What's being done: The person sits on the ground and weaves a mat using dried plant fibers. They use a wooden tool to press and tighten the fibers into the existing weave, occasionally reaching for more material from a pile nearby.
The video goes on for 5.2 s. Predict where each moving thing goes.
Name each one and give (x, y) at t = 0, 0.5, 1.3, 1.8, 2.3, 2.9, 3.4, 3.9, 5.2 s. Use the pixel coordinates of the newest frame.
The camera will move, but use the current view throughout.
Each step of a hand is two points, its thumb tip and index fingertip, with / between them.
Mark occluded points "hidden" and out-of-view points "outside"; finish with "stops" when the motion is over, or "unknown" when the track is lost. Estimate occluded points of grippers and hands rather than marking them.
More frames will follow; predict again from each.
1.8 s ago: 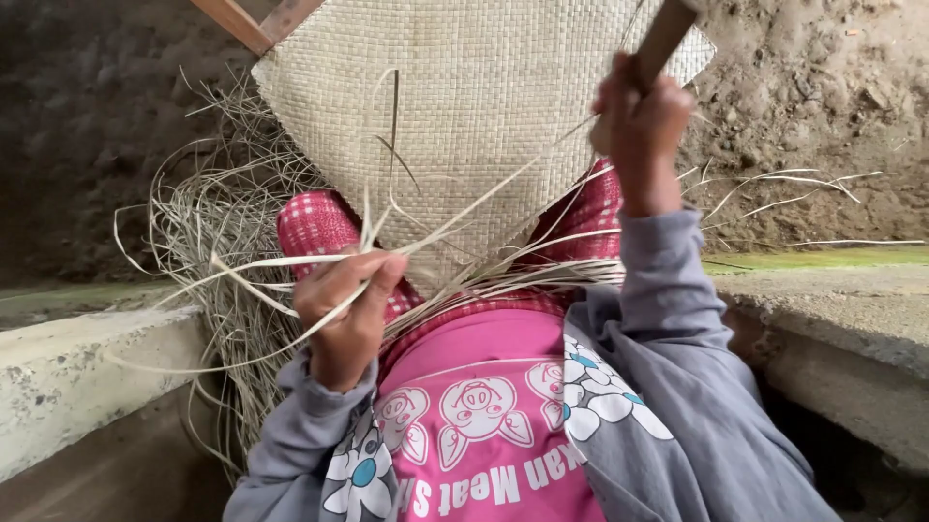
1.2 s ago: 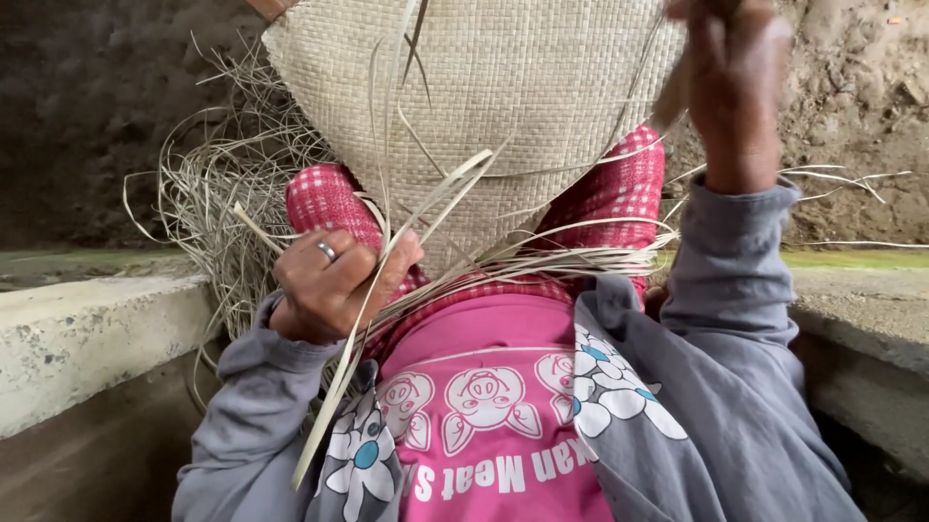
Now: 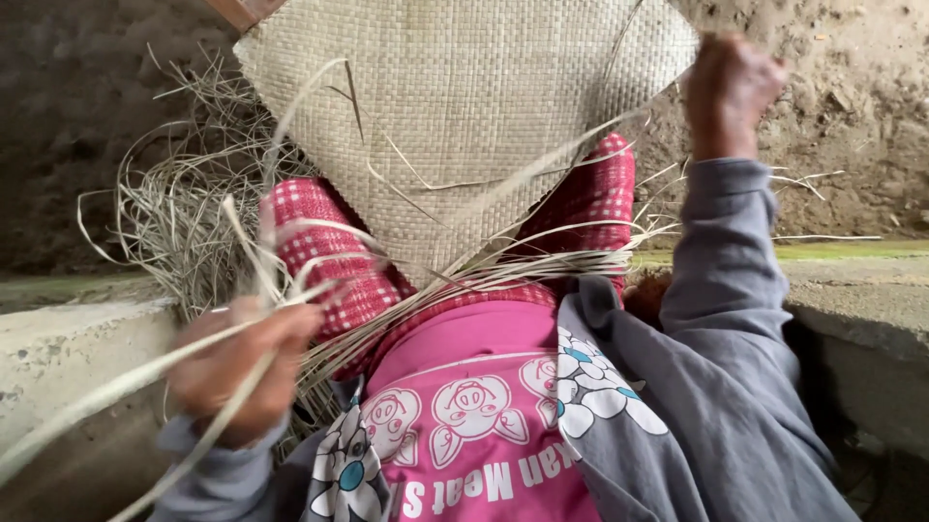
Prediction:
flat wooden stick tool: (657, 35) (531, 100) (735, 34) (449, 143) (725, 31) (487, 160) (441, 216) (590, 61) hidden
bunch of pale dried fiber strips: (290, 297) (349, 272) (291, 274) (341, 258) (246, 261) (279, 176) (292, 149) (305, 145) (515, 80)
left hand: (304, 320)/(306, 323) (390, 275)/(377, 264) (291, 287)/(285, 280) (355, 278)/(344, 267) (266, 283)/(259, 261) (289, 192)/(299, 194) (280, 162)/(257, 176) (309, 187)/(296, 184) (388, 163)/(387, 148)
right hand: (720, 31)/(709, 75) (493, 112)/(465, 149) (729, 15)/(701, 29) (423, 161)/(406, 180) (713, 12)/(692, 25) (449, 188)/(459, 194) (387, 247)/(379, 243) (629, 63)/(556, 53) (855, 55)/(856, 46)

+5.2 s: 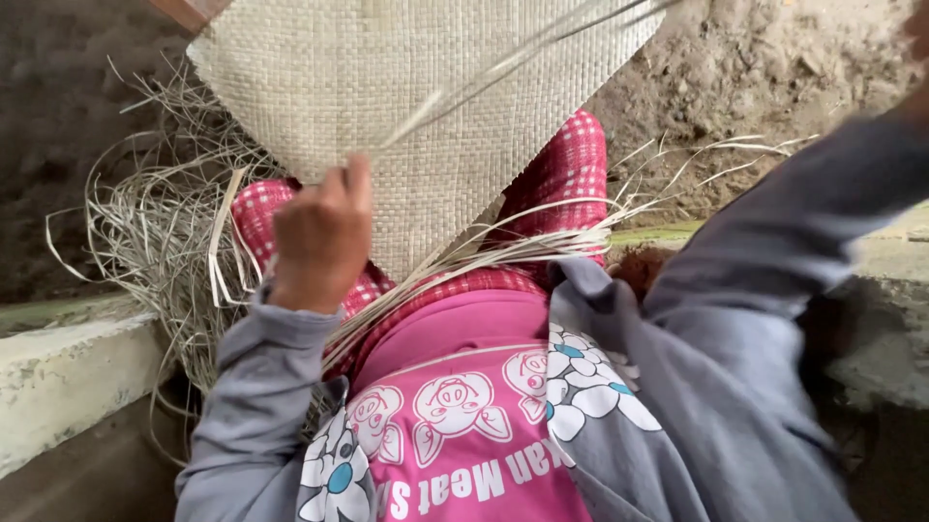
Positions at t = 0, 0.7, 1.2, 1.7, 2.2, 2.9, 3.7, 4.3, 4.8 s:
flat wooden stick tool: hidden (581, 177) (573, 180) (614, 150) (581, 146) (579, 155) (706, 111) (414, 202) (511, 117)
bunch of pale dried fiber strips: (479, 84) (520, 147) (540, 156) (557, 165) (495, 200) (401, 253) (499, 169) (584, 169) (479, 202)
left hand: (356, 178)/(354, 163) (481, 216)/(476, 192) (501, 228)/(503, 197) (509, 228)/(497, 235) (521, 230)/(519, 215) (254, 204)/(245, 213) (422, 177)/(397, 178) (425, 228)/(412, 236) (401, 269)/(394, 283)
right hand: (815, 36)/(815, 27) (568, 208)/(570, 194) (551, 208)/(556, 194) (624, 161)/(623, 164) (545, 170)/(543, 176) (561, 144)/(573, 125) (649, 110)/(641, 92) (416, 209)/(431, 206) (512, 127)/(522, 150)

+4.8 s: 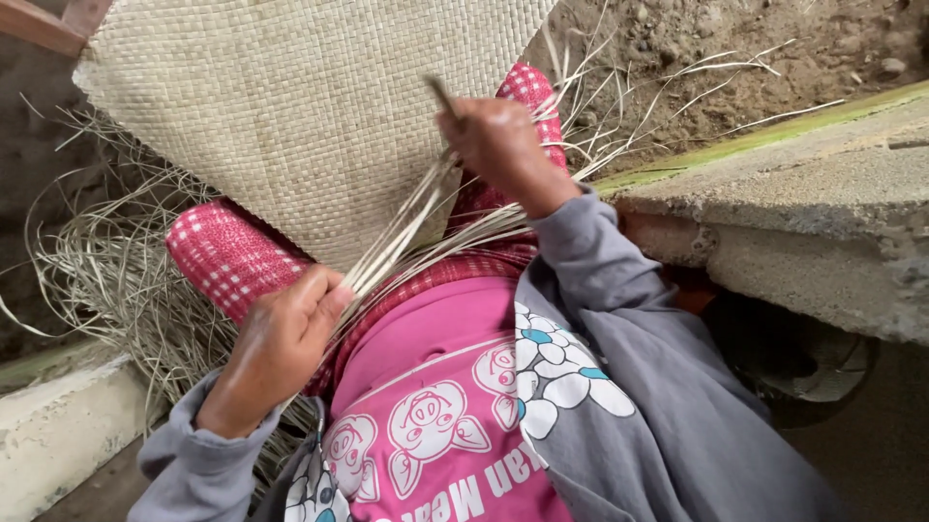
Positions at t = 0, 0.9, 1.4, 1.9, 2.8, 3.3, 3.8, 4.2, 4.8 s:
flat wooden stick tool: (443, 99) (647, 61) (473, 89) (420, 145) (555, 87) (392, 129) (457, 108) (511, 91) (421, 82)
bunch of pale dried fiber strips: (421, 203) (415, 172) (398, 169) (378, 169) (416, 181) (383, 215) (372, 230) (407, 225) (356, 230)
left hand: (344, 296)/(342, 311) (314, 275)/(312, 292) (307, 268)/(307, 284) (310, 265)/(321, 284) (311, 265)/(310, 266) (328, 314)/(337, 319) unknown
right hand: (446, 111)/(464, 132) (647, 22)/(616, 46) (454, 104)/(457, 125) (414, 156)/(430, 171) (534, 69)/(514, 82) (383, 138)/(425, 181) outside/(611, 7) (499, 85)/(477, 98) (413, 88)/(442, 133)

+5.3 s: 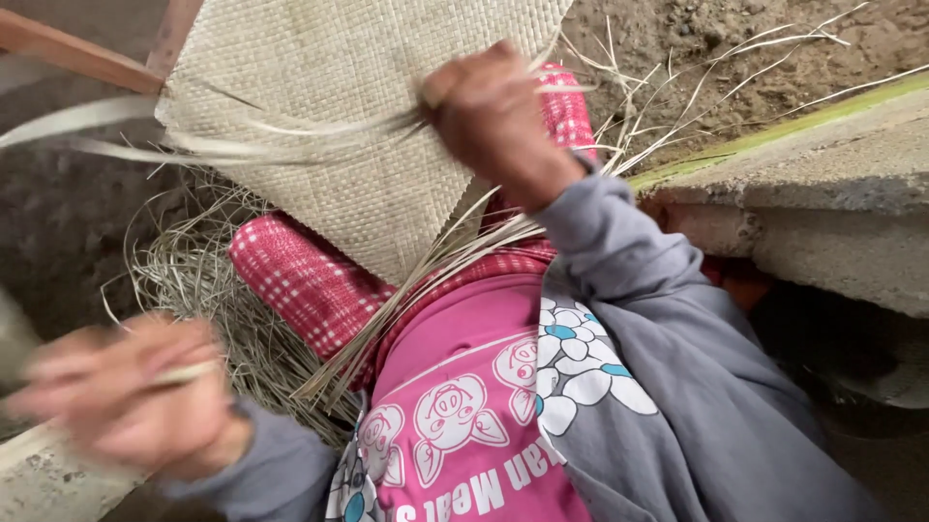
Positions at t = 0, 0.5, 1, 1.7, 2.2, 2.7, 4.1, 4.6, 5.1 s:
flat wooden stick tool: (428, 99) (357, 226) (547, 25) (361, 272) (512, 55) (554, 82) (330, 238) (510, 145) (673, 62)
bunch of pale dried fiber strips: (290, 142) (314, 191) (307, 288) (278, 238) (346, 273) (328, 269) (338, 249) (359, 191) (467, 158)
left hand: (130, 400)/(183, 381) (384, 242)/(376, 265) (283, 311)/(296, 325) (322, 240)/(336, 221) (336, 288)/(341, 298) (347, 288)/(344, 283) (275, 341)/(284, 306) (182, 295)/(204, 273) (231, 245)/(225, 269)
right hand: (437, 71)/(461, 108) (359, 234)/(388, 219) (553, 10)/(562, 42) (317, 260)/(315, 238) (487, 34)/(506, 81) (554, 54)/(527, 62) (356, 201)/(361, 208) unknown

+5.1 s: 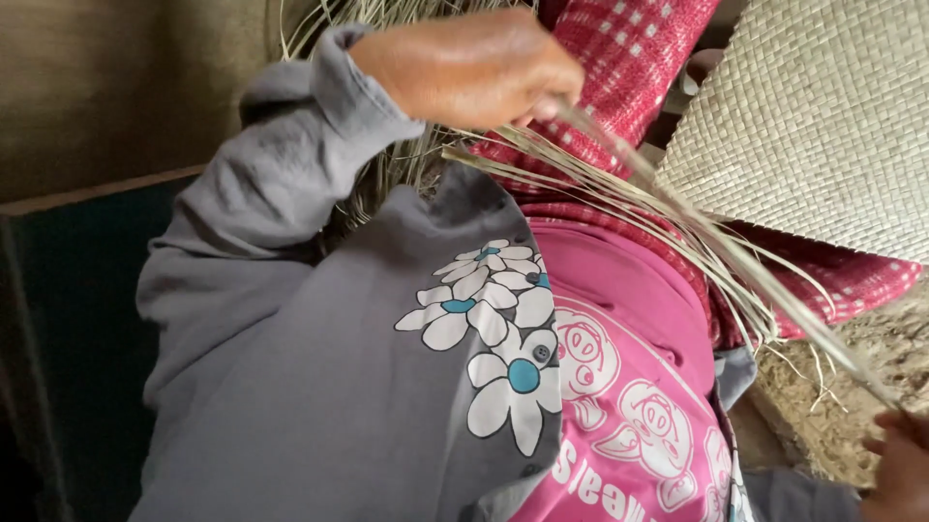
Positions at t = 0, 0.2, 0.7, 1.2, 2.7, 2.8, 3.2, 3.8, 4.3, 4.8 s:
flat wooden stick tool: (884, 354) (914, 370) (870, 319) outside (752, 160) (749, 159) (759, 162) (755, 150) (799, 134) (775, 143)
bunch of pale dried fiber strips: (718, 246) (682, 239) (634, 208) hidden hidden hidden hidden hidden hidden hidden
left hand: (549, 112)/(522, 127) (501, 171)/(489, 169) (474, 217)/(448, 203) (447, 235)/(428, 191) unknown
right hand: (891, 416)/(908, 385) (874, 397)/(865, 385) (845, 363)/(832, 341) (917, 327)/(917, 290) (727, 165)/(727, 156) (724, 166)/(721, 154) (735, 171)/(727, 156) (741, 176)/(739, 155) (769, 161)/(778, 166) (747, 174)/(753, 164)

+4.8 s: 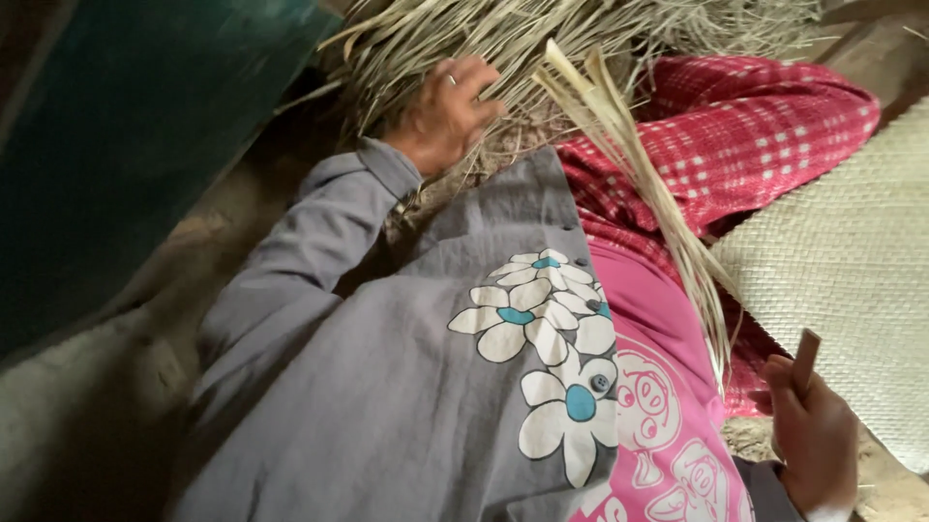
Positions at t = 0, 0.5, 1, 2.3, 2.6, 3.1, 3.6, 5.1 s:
flat wooden stick tool: (803, 365) (800, 376) (814, 369) (535, 258) (550, 156) outside hidden hidden
thick bundle of dried fiber strips: (665, 206) (665, 206) (665, 206) (665, 206) (665, 206) (665, 206) (754, 270) (731, 269)
thin bunch of tan fiber strips: hidden hidden hidden hidden hidden (793, 66) outside outside
left hand: (481, 123)/(499, 104) (432, 110)/(456, 83) (411, 142)/(403, 138) (516, 179)/(538, 157) (504, 124)/(496, 62) (569, 136)/(543, 53) (653, 52)/(682, 31) (637, 131)/(628, 128)
right hand: (770, 370)/(770, 363) (767, 368)/(764, 365) (782, 365)/(780, 366) (559, 280)/(536, 186) (576, 174)/(543, 149) (818, 144)/(892, 71) outside outside

